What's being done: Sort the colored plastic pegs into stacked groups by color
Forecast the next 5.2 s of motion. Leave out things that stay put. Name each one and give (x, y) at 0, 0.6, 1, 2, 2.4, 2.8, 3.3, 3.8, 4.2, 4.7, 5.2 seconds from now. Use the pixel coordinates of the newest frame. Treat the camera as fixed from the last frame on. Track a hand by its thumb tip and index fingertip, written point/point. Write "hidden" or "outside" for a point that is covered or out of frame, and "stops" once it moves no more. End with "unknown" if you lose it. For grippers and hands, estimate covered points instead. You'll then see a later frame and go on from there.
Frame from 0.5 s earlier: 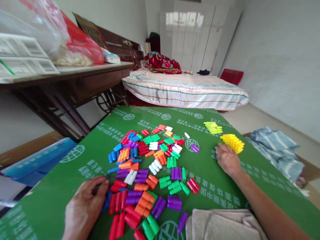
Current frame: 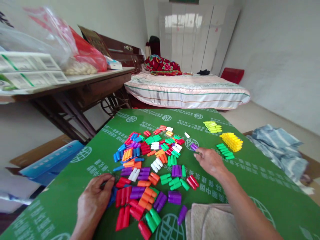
small bunch of green pegs: (175, 154) (175, 154) (175, 154) (175, 154) (175, 154) (175, 154) (175, 154) hidden hidden hidden (195, 141)
left hand: (112, 177)/(114, 178) (156, 168)/(157, 169) (169, 165)/(177, 164) (169, 169)/(173, 167) (169, 173)/(171, 177) (169, 168)/(175, 167) (171, 166)/(173, 167) (179, 157)/(179, 156) (177, 155)/(178, 154) (179, 157)/(179, 152) (198, 141)/(194, 142)
right hand: (197, 154)/(195, 153) (195, 154)/(194, 159) (195, 154)/(192, 157) stops

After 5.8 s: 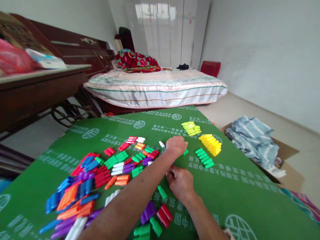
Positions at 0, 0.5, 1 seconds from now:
small bunch of green pegs: (186, 152) (192, 149) (197, 146)
left hand: (187, 145)/(182, 143) (203, 152)/(199, 149) (197, 147)/(195, 143)
right hand: (170, 172)/(166, 173) (172, 176)/(171, 178) unknown

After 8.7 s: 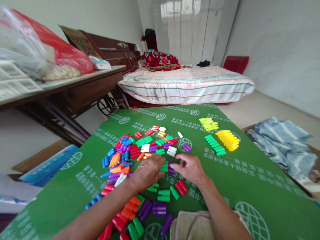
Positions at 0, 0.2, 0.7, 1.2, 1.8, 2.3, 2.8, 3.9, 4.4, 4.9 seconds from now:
strip of green pegs: (165, 166) (165, 165) (162, 162) (184, 142) (201, 136) (199, 135) (198, 138) (201, 138) stops
left hand: (162, 173)/(164, 166) (162, 172)/(165, 165) (162, 168)/(163, 159) (185, 147)/(183, 140) (202, 139)/(199, 134) (200, 138)/(195, 134) (199, 141)/(201, 138) (198, 141)/(196, 137) stops
right hand: (173, 165)/(175, 162) (168, 174)/(171, 168) (172, 170)/(172, 167) (173, 163)/(175, 169) (177, 160)/(176, 165) stops

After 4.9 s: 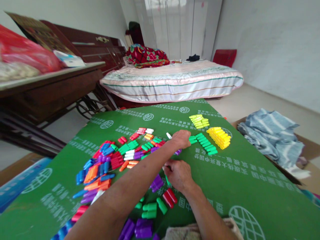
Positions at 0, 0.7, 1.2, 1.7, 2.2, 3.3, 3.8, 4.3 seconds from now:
joined green pegs: (133, 145) (133, 145) (133, 145) (134, 145) hidden (159, 164) (168, 161) (204, 139)
left hand: (191, 144)/(188, 139) (192, 146)/(189, 141) (143, 146)/(141, 142) (138, 147)/(136, 143) (158, 145)/(155, 143) (161, 172)/(159, 170) (121, 168)/(124, 165) (80, 199)/(88, 194)
right hand: (167, 167)/(166, 171) (168, 169)/(166, 172) (166, 169)/(167, 175) (166, 169)/(166, 175) (164, 167)/(165, 170) (159, 178)/(159, 163) (167, 171)/(170, 153) (213, 143)/(203, 137)

